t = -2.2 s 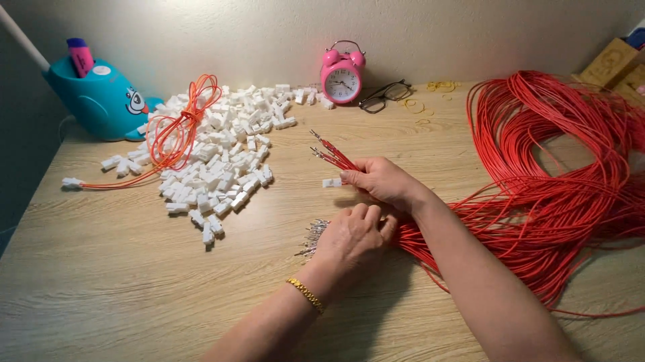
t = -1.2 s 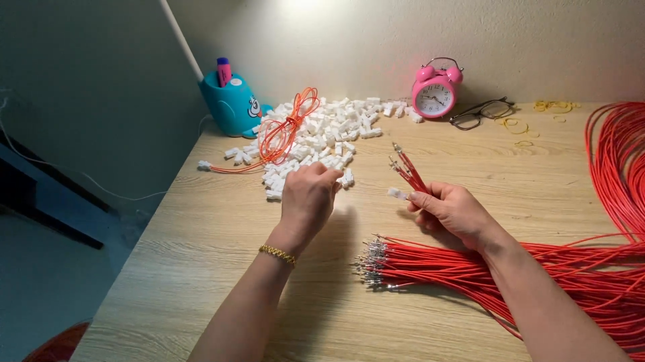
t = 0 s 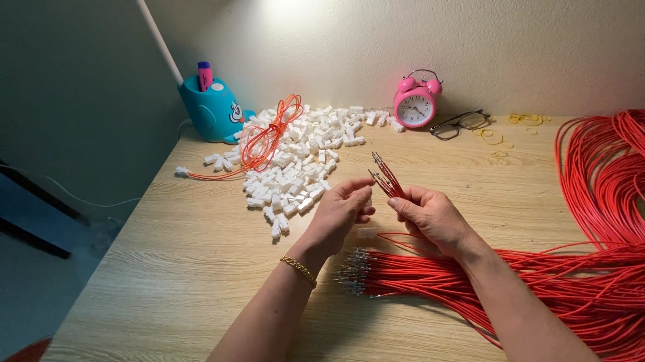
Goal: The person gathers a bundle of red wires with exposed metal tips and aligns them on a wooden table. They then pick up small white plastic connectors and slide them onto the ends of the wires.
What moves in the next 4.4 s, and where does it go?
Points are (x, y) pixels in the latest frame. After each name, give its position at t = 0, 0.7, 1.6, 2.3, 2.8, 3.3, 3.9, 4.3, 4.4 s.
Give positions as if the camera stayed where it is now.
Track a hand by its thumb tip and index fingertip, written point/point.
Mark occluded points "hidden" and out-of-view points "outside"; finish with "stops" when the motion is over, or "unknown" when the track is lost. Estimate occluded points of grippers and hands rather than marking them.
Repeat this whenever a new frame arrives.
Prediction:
small bunch of red wires: (393, 184) (396, 182) (403, 183) (406, 182) (408, 179) (406, 180) (401, 183) stops
white plastic connector: hidden (366, 200) (357, 186) (356, 187) (362, 188) stops
left hand: (371, 189)/(374, 180) (366, 186)/(372, 186) (352, 185)/(355, 174) (359, 191)/(351, 171) (357, 192)/(361, 182) stops
right hand: (389, 200)/(392, 207) (388, 197)/(393, 202) (388, 199)/(393, 202) (392, 199)/(398, 201) (393, 196)/(400, 201) (393, 195)/(402, 205) (389, 199)/(404, 212) (388, 204)/(393, 202) (389, 201)/(394, 202)

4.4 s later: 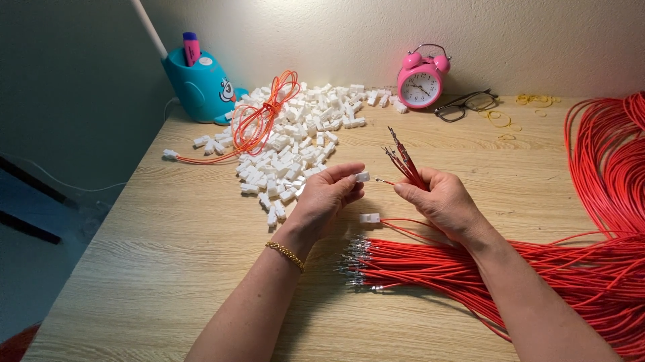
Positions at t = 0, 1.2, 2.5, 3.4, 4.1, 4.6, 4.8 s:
white plastic connector: (363, 177) (371, 183) (368, 189) (400, 165) (400, 163) (395, 172) (394, 172)
left hand: (356, 179)/(363, 164) (366, 184)/(372, 172) (369, 190)/(373, 180) (385, 234)/(380, 228) (346, 191)/(345, 184) (325, 178)/(324, 181) (328, 179)/(327, 183)
right hand: (393, 187)/(398, 187) (393, 189)/(399, 192) (402, 173)/(404, 178) (403, 172)/(406, 181) (404, 174)/(407, 186) (399, 184)/(398, 189) (399, 185)/(398, 187)

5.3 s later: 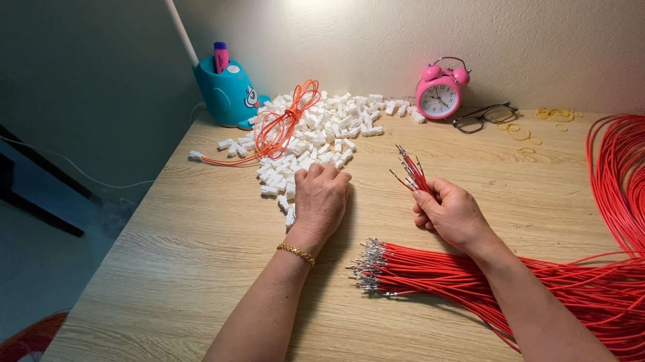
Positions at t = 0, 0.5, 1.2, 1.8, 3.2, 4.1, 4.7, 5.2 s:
white plastic connector: hidden (377, 183) (371, 178) (375, 178) (391, 190) (397, 172) hidden hidden
left hand: (345, 186)/(346, 185) (378, 188)/(380, 170) (366, 173)/(370, 169) (371, 172)/(369, 173) (391, 185)/(388, 182) (339, 186)/(338, 186) (382, 184)/(377, 177) (371, 177)/(375, 175)

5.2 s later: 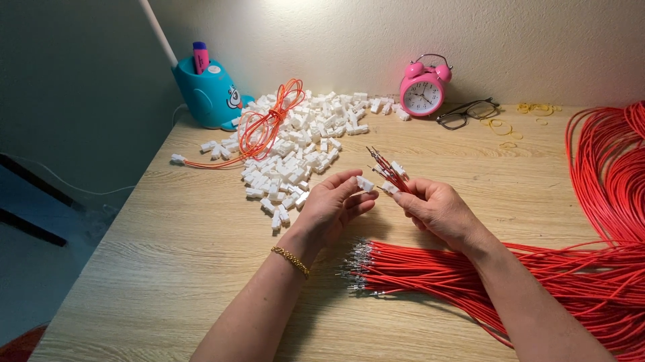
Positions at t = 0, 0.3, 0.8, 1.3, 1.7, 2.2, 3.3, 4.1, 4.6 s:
white plastic connector: (365, 184) (364, 184) (367, 186) (366, 185) (366, 188) (369, 188) (376, 192) (378, 195) (383, 193)
left hand: (357, 176)/(361, 174) (356, 173)/(356, 173) (361, 179)/(359, 172) (368, 190)/(366, 171) (370, 195)/(367, 170) (367, 191)/(368, 179) (371, 194)/(373, 182) (374, 196)/(377, 184) (377, 195)/(379, 183)

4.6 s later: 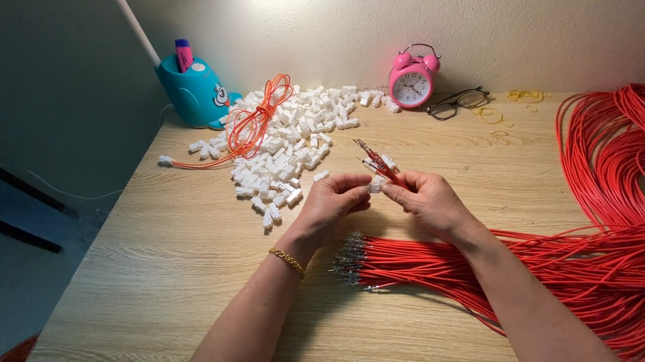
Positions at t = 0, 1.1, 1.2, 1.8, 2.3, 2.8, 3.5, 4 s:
small bunch of red wires: (389, 172) (397, 168) (394, 170) (383, 169) (388, 171) (396, 166) (405, 164) (408, 163)
left hand: (368, 190)/(369, 177) (310, 204)/(307, 185) (320, 195)/(316, 176) (350, 179)/(350, 160) (357, 174)/(363, 176) (351, 182)/(350, 164) (344, 170)/(353, 167) (345, 172)/(356, 172)
right hand: (383, 187)/(386, 191) (397, 180)/(399, 179) (393, 182)/(393, 180) (385, 180)/(387, 191) (380, 188)/(384, 185) (386, 180)/(389, 184) (390, 182)/(393, 185) (393, 180)/(399, 187)

